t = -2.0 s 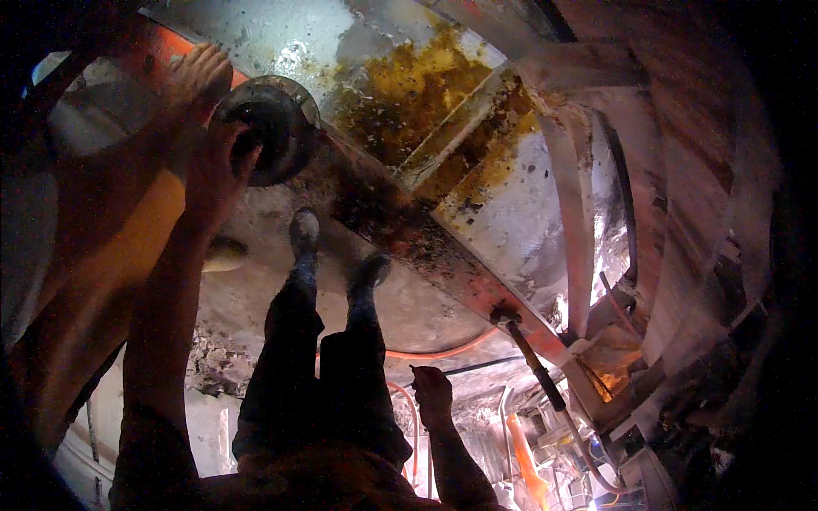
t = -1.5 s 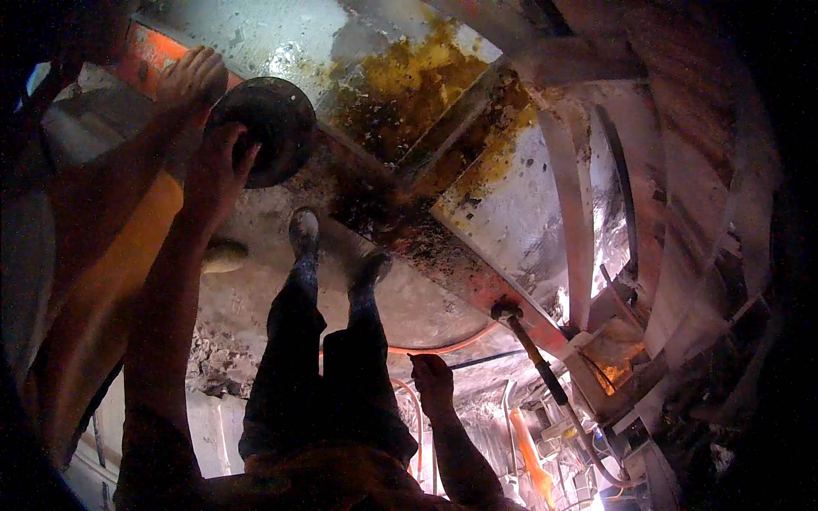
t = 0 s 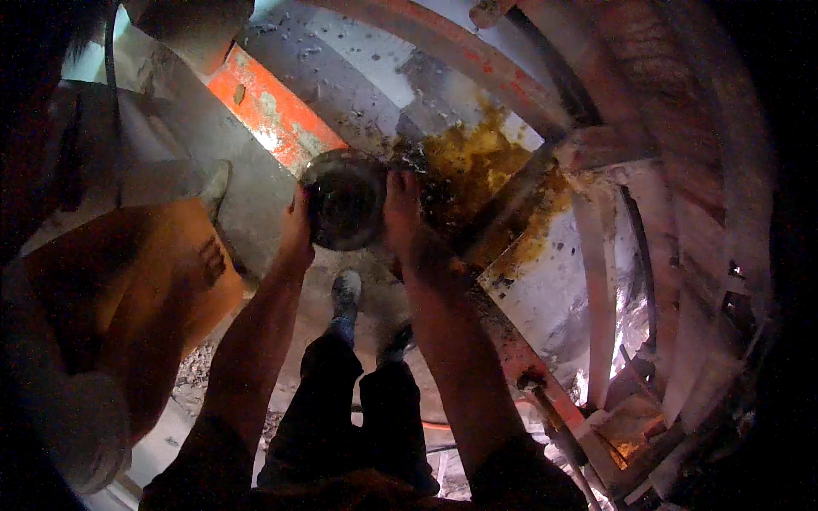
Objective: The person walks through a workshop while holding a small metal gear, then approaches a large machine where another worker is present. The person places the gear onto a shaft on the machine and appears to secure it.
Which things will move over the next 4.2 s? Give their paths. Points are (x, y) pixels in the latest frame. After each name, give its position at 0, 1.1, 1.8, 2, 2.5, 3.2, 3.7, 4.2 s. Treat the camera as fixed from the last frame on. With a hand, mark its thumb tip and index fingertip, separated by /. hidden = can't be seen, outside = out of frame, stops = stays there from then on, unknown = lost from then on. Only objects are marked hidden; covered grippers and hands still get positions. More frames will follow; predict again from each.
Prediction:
round flanged metal hub with shaft: (344, 199) (420, 474) (510, 510) outside outside (571, 505) (601, 494) (620, 481)
left hand: (297, 188)/(319, 193) (389, 463)/(383, 443) (535, 499)/(520, 476) (549, 510)/(541, 490) outside/(553, 510) (582, 499)/(578, 493) (610, 490)/(606, 484) (628, 477)/(626, 471)
right hand: (391, 183)/(396, 167) (462, 485)/(452, 478) outside outside outside outside (594, 501)/(594, 500) (615, 487)/(614, 486)

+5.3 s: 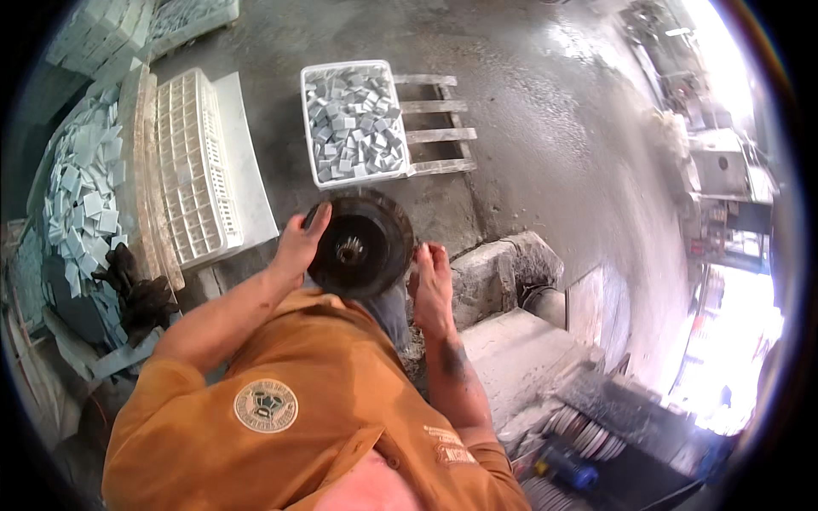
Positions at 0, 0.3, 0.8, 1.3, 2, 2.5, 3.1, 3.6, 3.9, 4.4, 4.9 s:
round flanged metal hub with shaft: (359, 243) (363, 147) (297, 38) outside outside (103, 43) (61, 101) (78, 88) (91, 82) (96, 101) (130, 125)
small thin metal piece: (417, 247) (418, 138) (318, 15) outside hidden hidden hidden hidden hidden hidden hidden
left hand: (321, 210)/(318, 224) (323, 121)/(321, 148) (261, 39)/(269, 69) outside/(210, 14) (150, 21)/(171, 32) (98, 66)/(117, 72) (68, 112)/(83, 109) (88, 86)/(104, 83) (107, 73)/(121, 70) (106, 91)/(117, 86) (140, 117)/(146, 117)
right hand: (422, 243)/(416, 243) (422, 137)/(418, 140) (348, 18)/(346, 22) outside outside (95, 38)/(98, 39) (51, 110)/(55, 109) (65, 110)/(68, 109) (78, 109)/(80, 108) (90, 130)/(91, 130) (123, 152)/(123, 152)

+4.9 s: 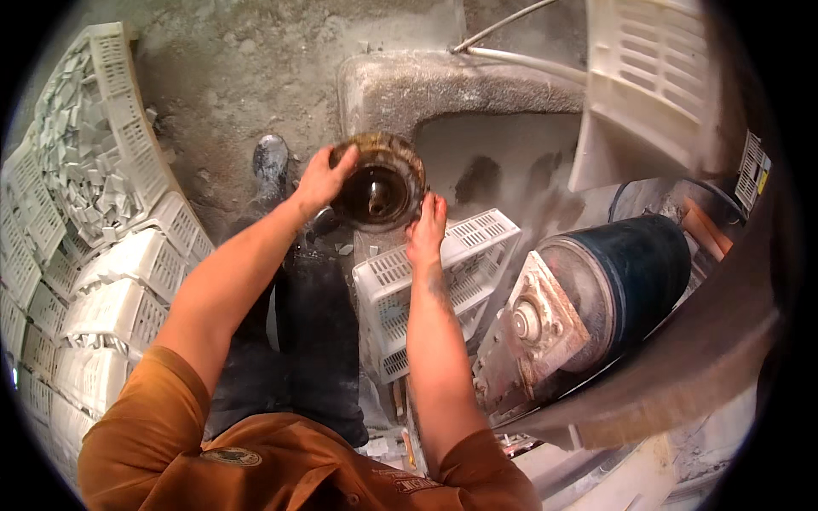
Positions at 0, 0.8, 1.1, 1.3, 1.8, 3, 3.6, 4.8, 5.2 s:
round flanged metal hub with shaft: (377, 183) (390, 143) stops
metal hex nut: hidden (386, 173) (386, 173) hidden hidden (319, 251) (346, 213) (395, 166) (395, 166)
small thin metal piece: hidden hidden (440, 169) hidden hidden (336, 255) (354, 223) (399, 164) (399, 161)
left hand: (357, 154)/(336, 152) (363, 123)/(345, 121) (336, 123)/(332, 131) (338, 171)/(335, 184) (378, 188)/(375, 178) (315, 253)/(324, 251) (344, 205)/(350, 215) (387, 168)/(391, 167) (389, 168)/(391, 166)
right hand: (433, 198)/(425, 201) (437, 149)/(433, 152) (442, 173)/(438, 175) (408, 198)/(404, 201) (391, 187)/(390, 188) (333, 267)/(329, 263) (354, 226)/(355, 226) (400, 165)/(394, 173) (398, 159)/(397, 170)

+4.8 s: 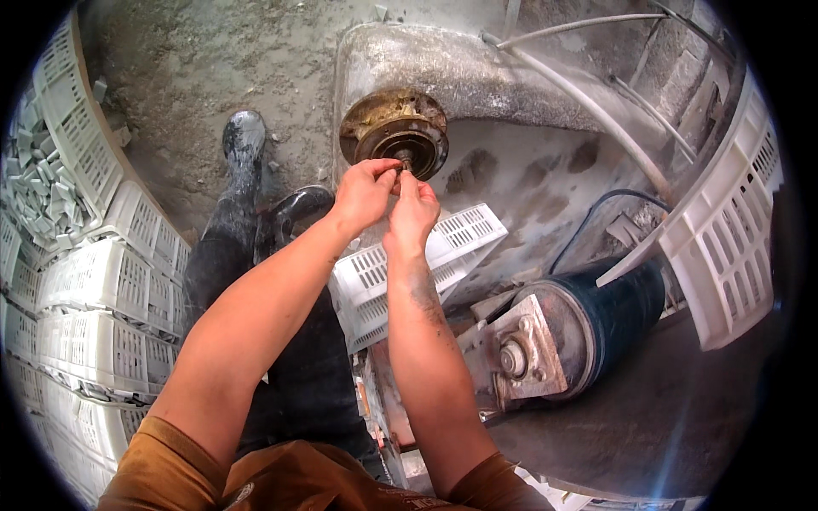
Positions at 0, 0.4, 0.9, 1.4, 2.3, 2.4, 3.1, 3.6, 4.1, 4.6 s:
metal hex nut: (400, 167) (400, 168) (398, 171) (402, 170) hidden hidden (380, 176) (356, 179) (346, 192) (333, 191)
left hand: (392, 172)/(395, 167) (394, 173)/(395, 166) (388, 178)/(392, 166) (388, 181)/(392, 164) (383, 191)/(394, 165) (385, 191)/(395, 166) (373, 196)/(387, 166) (356, 194)/(371, 170) (348, 204)/(360, 179) (339, 203)/(347, 184)

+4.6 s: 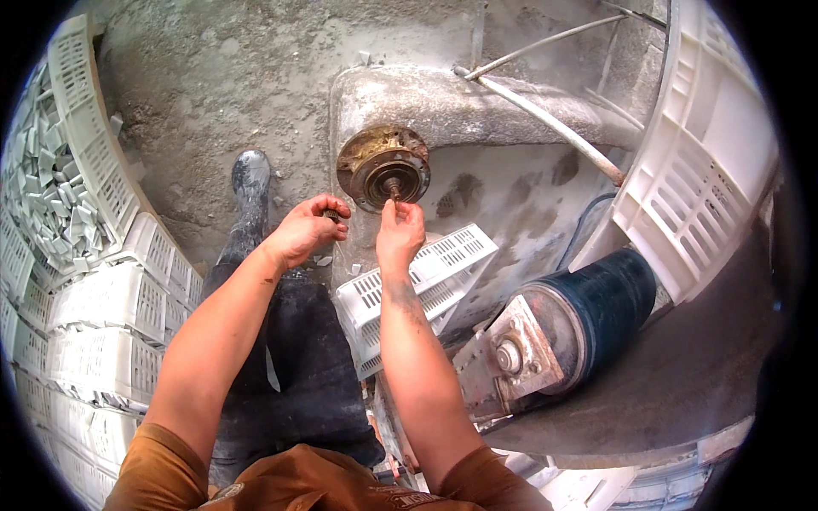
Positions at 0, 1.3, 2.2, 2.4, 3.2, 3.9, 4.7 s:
metal hex nut: (334, 216) (391, 455) outside outside outside hidden hidden
small thin metal piece: (394, 199) (403, 452) outside outside outside (417, 253) (408, 197)
left hand: (339, 227)/(345, 210) (388, 464)/(387, 447) outside outside outside (302, 285)/(304, 275) (241, 218)/(248, 215)
right hand: (391, 202)/(398, 206) (404, 459)/(409, 445) outside outside outside (406, 254)/(408, 251) (412, 197)/(414, 201)

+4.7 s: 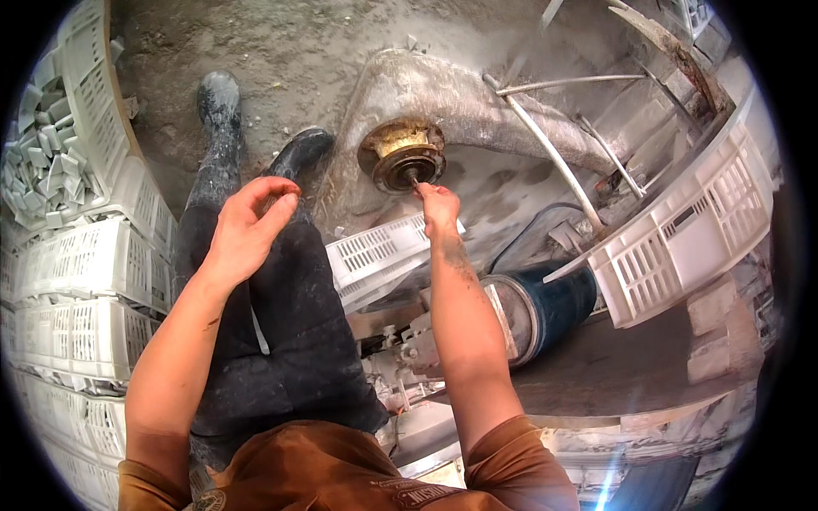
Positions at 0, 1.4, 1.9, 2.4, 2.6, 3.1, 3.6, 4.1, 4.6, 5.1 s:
metal hex nut: hidden hidden hidden (346, 192) (368, 190) (405, 187) stops
left hand: (294, 198)/(295, 192) (288, 186)/(292, 180) (291, 187)/(295, 180) (347, 197)/(349, 193) (379, 199)/(376, 193) (401, 192)/(398, 184) stops
right hand: (419, 184)/(420, 187) (421, 187)/(423, 192) (418, 185)/(416, 190) (421, 196)/(417, 202) (413, 193)/(408, 199) (412, 189)/(404, 191) (411, 191)/(403, 192) (413, 187)/(403, 191) (417, 195)/(408, 195) (445, 156)/(446, 157)

